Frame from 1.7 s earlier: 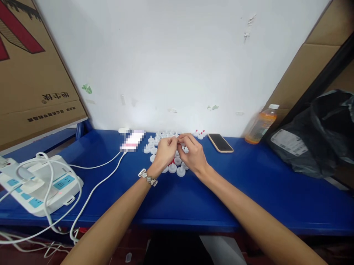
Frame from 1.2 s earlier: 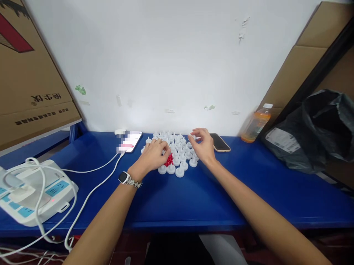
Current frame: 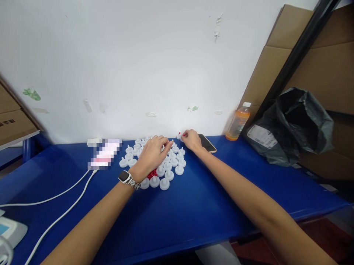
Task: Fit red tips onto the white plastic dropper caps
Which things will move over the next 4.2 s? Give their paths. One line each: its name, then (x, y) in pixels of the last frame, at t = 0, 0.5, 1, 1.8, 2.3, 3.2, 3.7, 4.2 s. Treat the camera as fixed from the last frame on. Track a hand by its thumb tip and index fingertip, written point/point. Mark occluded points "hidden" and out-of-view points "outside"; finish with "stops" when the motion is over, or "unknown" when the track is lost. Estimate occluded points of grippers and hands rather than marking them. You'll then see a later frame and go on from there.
white dropper cap with red tip: (179, 136) (179, 136) (179, 136) (174, 136) (172, 135) (169, 146) (155, 155) hidden
left hand: (173, 143)/(168, 151) (163, 160)/(161, 161) (154, 159)/(152, 167) (157, 152)/(156, 164) (161, 152)/(158, 158) (161, 153)/(160, 153) (143, 149)/(143, 161) (147, 162)/(150, 161)
right hand: (183, 137)/(184, 137) (162, 161)/(162, 155) (162, 167)/(162, 164) (165, 134)/(163, 133) (171, 134)/(170, 132) (169, 148)/(167, 145) (163, 156)/(158, 152) (168, 149)/(166, 147)

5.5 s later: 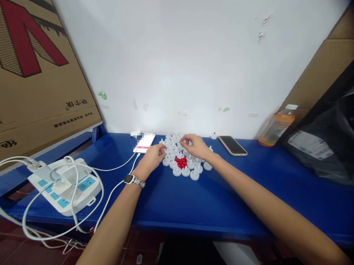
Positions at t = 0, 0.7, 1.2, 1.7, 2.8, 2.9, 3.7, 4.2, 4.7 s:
white dropper cap with red tip: (213, 136) (214, 134) (208, 138) (197, 148) hidden hidden hidden hidden hidden
left hand: (166, 153)/(167, 150) (208, 144)/(206, 147) (197, 144)/(195, 148) (196, 149)/(192, 152) (163, 146)/(164, 149) (159, 148)/(159, 151) (165, 158)/(164, 158) (172, 156)/(169, 148) (174, 153)/(171, 144)
right hand: (182, 143)/(180, 143) (214, 136)/(213, 133) (209, 137)/(208, 136) (197, 151)/(192, 143) (188, 152)/(185, 152) (177, 153)/(175, 154) (172, 157)/(173, 158) (174, 181)/(175, 156) (177, 173)/(180, 148)

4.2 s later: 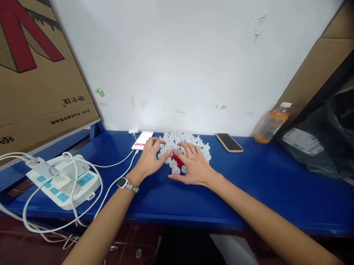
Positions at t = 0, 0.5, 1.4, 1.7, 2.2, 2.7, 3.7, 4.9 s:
pile of small red tips: (178, 160) (179, 157) (184, 151) stops
left hand: (168, 152)/(165, 145) (170, 150)/(167, 141) (177, 144)/(174, 138) (176, 146)/(175, 136) (189, 168)/(187, 161) (192, 166)/(187, 166) (191, 167)/(187, 165) (188, 168)/(186, 165)
right hand: (169, 177)/(170, 152) (173, 168)/(176, 145) (180, 158)/(181, 142) (187, 158)/(187, 149) (190, 159)/(188, 160) (191, 155)/(193, 157) (188, 152)/(190, 153) (187, 164)/(189, 166)

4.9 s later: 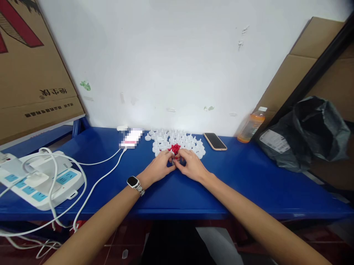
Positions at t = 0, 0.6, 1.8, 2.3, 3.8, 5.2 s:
white plastic dropper cap: (172, 160) (174, 149) (156, 148) hidden hidden hidden
white plastic dropper cap: hidden hidden hidden hidden (158, 154) (165, 151)
left hand: (177, 164)/(175, 162) (178, 152)/(179, 153) (163, 144)/(163, 144) (161, 143)/(163, 149) (159, 152)/(158, 151) (166, 144)/(166, 154)
right hand: (176, 160)/(178, 162) (178, 144)/(179, 150) (165, 164)/(167, 159) (167, 152)/(167, 153) (170, 156)/(170, 156) (169, 144)/(172, 145)

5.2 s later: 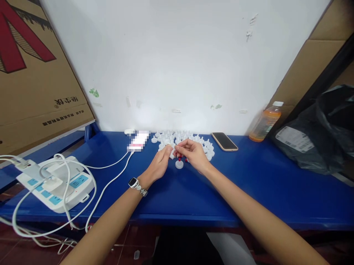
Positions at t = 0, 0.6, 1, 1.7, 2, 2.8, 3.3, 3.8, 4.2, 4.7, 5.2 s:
white plastic dropper cap: (172, 154) (171, 154) (175, 148) (164, 162) (160, 159) hidden hidden hidden hidden hidden hidden
white plastic dropper cap: hidden hidden hidden hidden hidden (170, 155) (168, 158) (171, 157) (173, 152) (163, 152) hidden
left hand: (172, 147)/(173, 157) (177, 155)/(172, 153) (181, 155)/(178, 144) (168, 159)/(167, 159) (168, 159)/(166, 152) (176, 159)/(173, 157) (174, 158)/(170, 163) (177, 160)/(175, 158) (177, 157)/(173, 140) (168, 151)/(169, 143) (164, 150)/(165, 150)
right hand: (176, 147)/(178, 148) (174, 148)/(176, 151) (179, 144)/(182, 146) (173, 160)/(170, 161) (173, 150)/(171, 147) (176, 151)/(174, 154) (178, 158)/(180, 158) (176, 151)/(177, 152) (175, 147)/(177, 152) (175, 143)/(177, 145) (171, 154)/(169, 152)

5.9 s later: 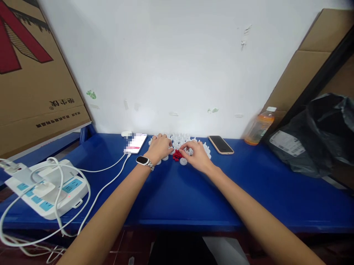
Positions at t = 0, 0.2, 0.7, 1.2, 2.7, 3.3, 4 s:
white plastic dropper cap: hidden hidden (168, 148) (173, 158) (159, 156) hidden hidden
left hand: (173, 148)/(170, 148) (173, 145)/(171, 147) (169, 143)/(171, 145) (178, 161)/(177, 156) (163, 153)/(162, 153) (163, 149)/(163, 145) (172, 155)/(170, 149)
right hand: (180, 151)/(180, 153) (185, 148)/(184, 149) (180, 148)/(180, 150) (178, 151)/(182, 155) (165, 147)/(165, 149) (170, 156)/(170, 157) (175, 150)/(177, 149)

